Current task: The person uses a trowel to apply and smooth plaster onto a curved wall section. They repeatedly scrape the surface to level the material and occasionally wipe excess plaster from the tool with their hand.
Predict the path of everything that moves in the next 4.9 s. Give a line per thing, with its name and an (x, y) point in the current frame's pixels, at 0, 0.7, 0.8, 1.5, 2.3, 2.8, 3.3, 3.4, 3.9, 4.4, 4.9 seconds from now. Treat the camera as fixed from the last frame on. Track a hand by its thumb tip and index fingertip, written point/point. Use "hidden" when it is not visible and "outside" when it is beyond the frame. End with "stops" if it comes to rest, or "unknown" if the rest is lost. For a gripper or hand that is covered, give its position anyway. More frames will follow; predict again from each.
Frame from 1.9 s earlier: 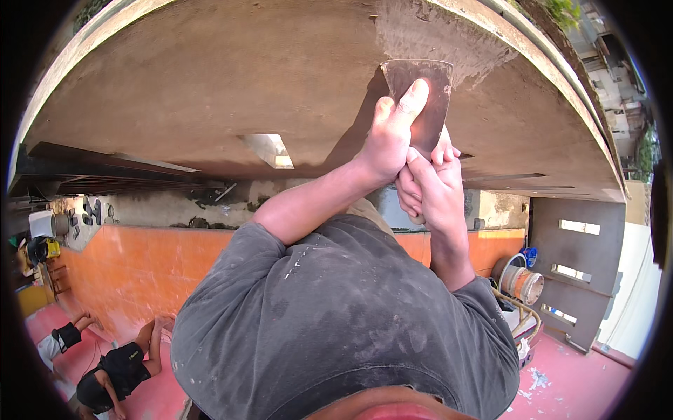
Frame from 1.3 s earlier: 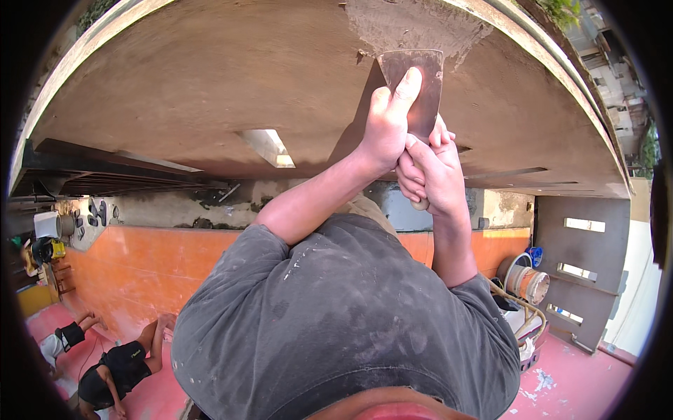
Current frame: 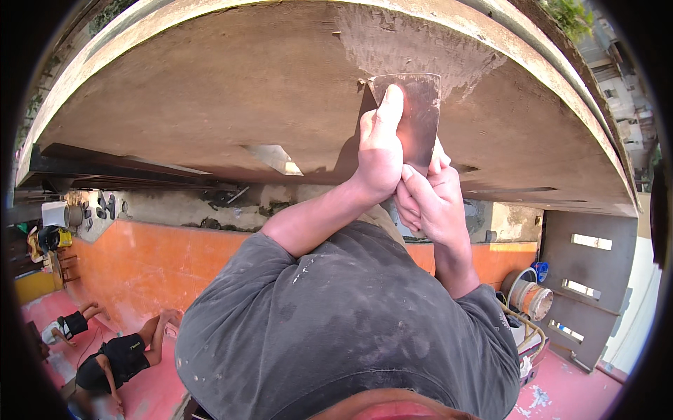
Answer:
metal putty knife with wooden handle: (416, 142) (403, 141) (405, 144) (407, 140) (403, 140) (402, 137) (408, 138) (411, 134) (363, 118) (380, 172) (410, 186)
left hand: (386, 88)/(430, 133) (372, 87)/(419, 141) (372, 86)/(420, 140) (375, 82)/(421, 126) (373, 80)/(419, 130) (372, 73)/(416, 120) (381, 75)/(423, 124) (375, 70)/(421, 119) (309, 58)/(373, 105) (340, 126)/(380, 144) (368, 144)/(375, 150)
right hand: (404, 171)/(414, 205) (390, 168)/(402, 207) (393, 170)/(405, 208) (393, 166)/(404, 202) (389, 164)/(400, 202) (385, 158)/(396, 198) (393, 158)/(406, 200) (393, 154)/(402, 190) (353, 149)/(367, 176) (377, 193)/(375, 207) (407, 207)/(397, 210)

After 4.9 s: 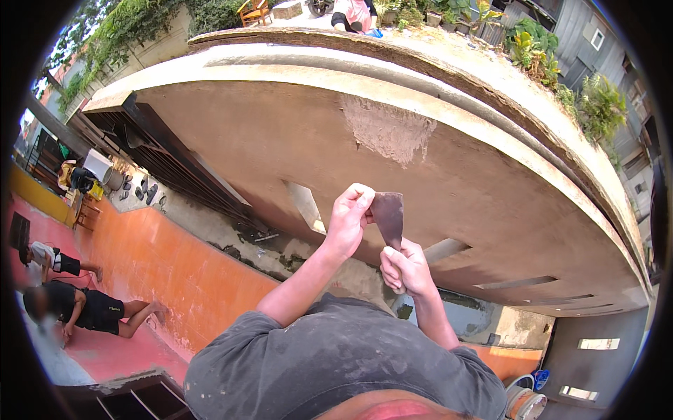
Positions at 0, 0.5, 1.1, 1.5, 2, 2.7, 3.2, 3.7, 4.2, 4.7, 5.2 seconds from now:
metal putty knife with wooden handle: (391, 231) (377, 230) (419, 185) (413, 183) (433, 269) (440, 292) (441, 274) (446, 279) (448, 240) (410, 199) (383, 176)
left hand: (366, 192)/(370, 198) (337, 199)/(350, 190) (318, 173)/(315, 143) (309, 179)/(303, 147) (379, 256)/(388, 233) (357, 188)/(356, 168) (360, 178)/(366, 174) (367, 179)/(366, 174) (386, 227)/(392, 218) (417, 244)/(419, 224) (397, 227)/(400, 206)
right hand: (386, 248)/(378, 250) (374, 245)/(369, 248) (413, 195)/(429, 173) (403, 201)/(420, 177) (421, 280)/(435, 259) (422, 304)/(440, 282) (422, 286)/(438, 266) (434, 287)/(426, 290) (441, 244)/(430, 237) (407, 195)/(408, 191) (375, 169)/(383, 180)

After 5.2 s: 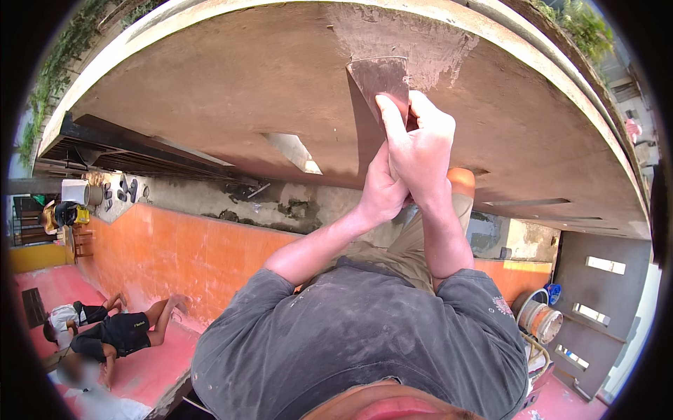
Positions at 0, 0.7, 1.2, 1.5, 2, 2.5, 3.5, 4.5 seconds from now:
metal putty knife with wooden handle: (391, 107) (412, 125) (413, 122) (405, 111) (405, 112) (390, 105) (275, 183) (331, 166)
left hand: (417, 167)/(414, 139) (435, 175)/(429, 146) (435, 185)/(432, 159) (430, 174)/(427, 149) (430, 174)/(427, 152) (417, 169)/(415, 148) (290, 201)/(298, 187) (350, 209)/(343, 191)
right hand: (383, 101)/(395, 114) (403, 86)/(410, 79) (402, 88)/(413, 92) (392, 81)/(401, 80) (387, 82)/(400, 79) (372, 74)/(385, 73) (260, 165)/(257, 156) (333, 139)/(324, 141)

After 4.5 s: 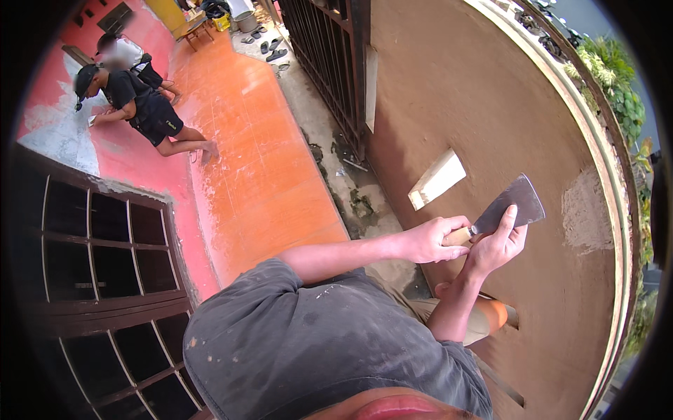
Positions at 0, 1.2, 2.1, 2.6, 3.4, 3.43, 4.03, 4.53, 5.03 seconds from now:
metal putty knife with wooden handle: (490, 218) (546, 257) (550, 248) (538, 292) (535, 274) (536, 273) (553, 247) stops
left hand: (466, 253)/(469, 238) (514, 300)/(532, 271) (520, 298)/(534, 275) (495, 308)/(509, 301) (549, 265)/(536, 294) (550, 263)/(537, 292) (561, 232)/(553, 264) (565, 233)/(552, 265) (563, 233)/(547, 261)
right hand: (514, 209)/(506, 203) (558, 245)/(560, 243) (563, 233)/(562, 234) (528, 289)/(524, 282) (523, 298)/(524, 292) (525, 297)/(524, 297) (538, 276)/(534, 277) (536, 274)/(530, 275) (534, 268)/(524, 269)

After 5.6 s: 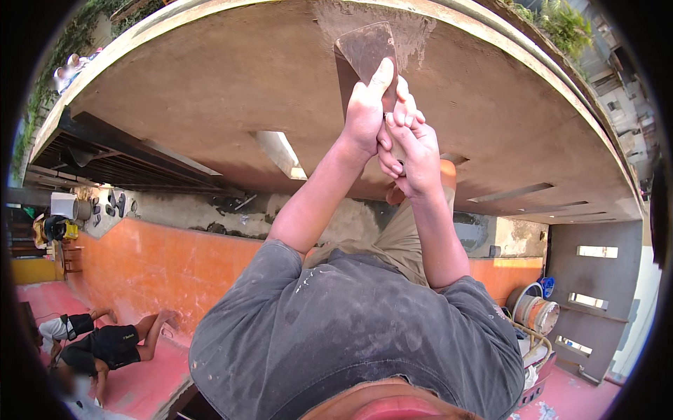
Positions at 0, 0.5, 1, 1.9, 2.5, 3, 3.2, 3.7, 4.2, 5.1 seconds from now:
metal putty knife with wooden handle: (383, 86) (390, 110) (386, 101) (391, 146) (408, 137) (399, 119) (403, 126) (404, 125) (404, 128) (394, 128)
left hand: (380, 62)/(398, 96) (391, 83)/(406, 118) (391, 82)/(404, 113) (394, 126)/(404, 157) (408, 109)/(419, 145) (391, 92)/(410, 124) (396, 99)/(413, 129) (395, 95)/(411, 131) (392, 94)/(413, 133) (373, 90)/(403, 115)
right hand: (395, 118)/(392, 127) (394, 136)/(386, 146) (391, 132)/(388, 144) (396, 178)/(395, 176) (411, 153)/(406, 157) (403, 137)/(400, 150) (407, 143)/(401, 158) (397, 149)/(396, 162) (399, 151)/(398, 161) (394, 155)/(386, 159)

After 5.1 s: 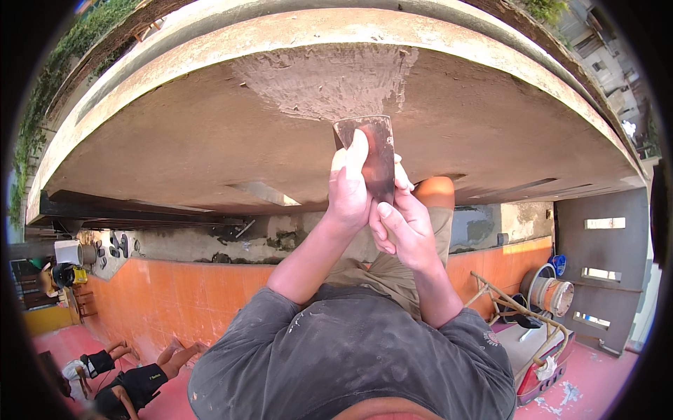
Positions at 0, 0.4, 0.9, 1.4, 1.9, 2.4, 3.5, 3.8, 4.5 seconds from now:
metal putty knife with wooden handle: (379, 174) (370, 165) (372, 169) (376, 170) (375, 168) (361, 159) (363, 166) (361, 165) (341, 155)
left hand: (347, 131)/(387, 157) (334, 124)/(377, 150) (342, 127)/(380, 158) (348, 123)/(386, 157) (346, 119)/(386, 153) (327, 115)/(368, 144) (331, 116)/(372, 147) (326, 114)/(369, 143) (301, 108)/(350, 137)
right hand: (381, 205)/(374, 210) (377, 193)/(375, 214) (373, 196)/(379, 222) (375, 197)/(371, 214) (373, 196)/(369, 212) (361, 195)/(358, 208) (359, 200)/(351, 208) (357, 198)/(348, 204) (343, 191)/(337, 201)

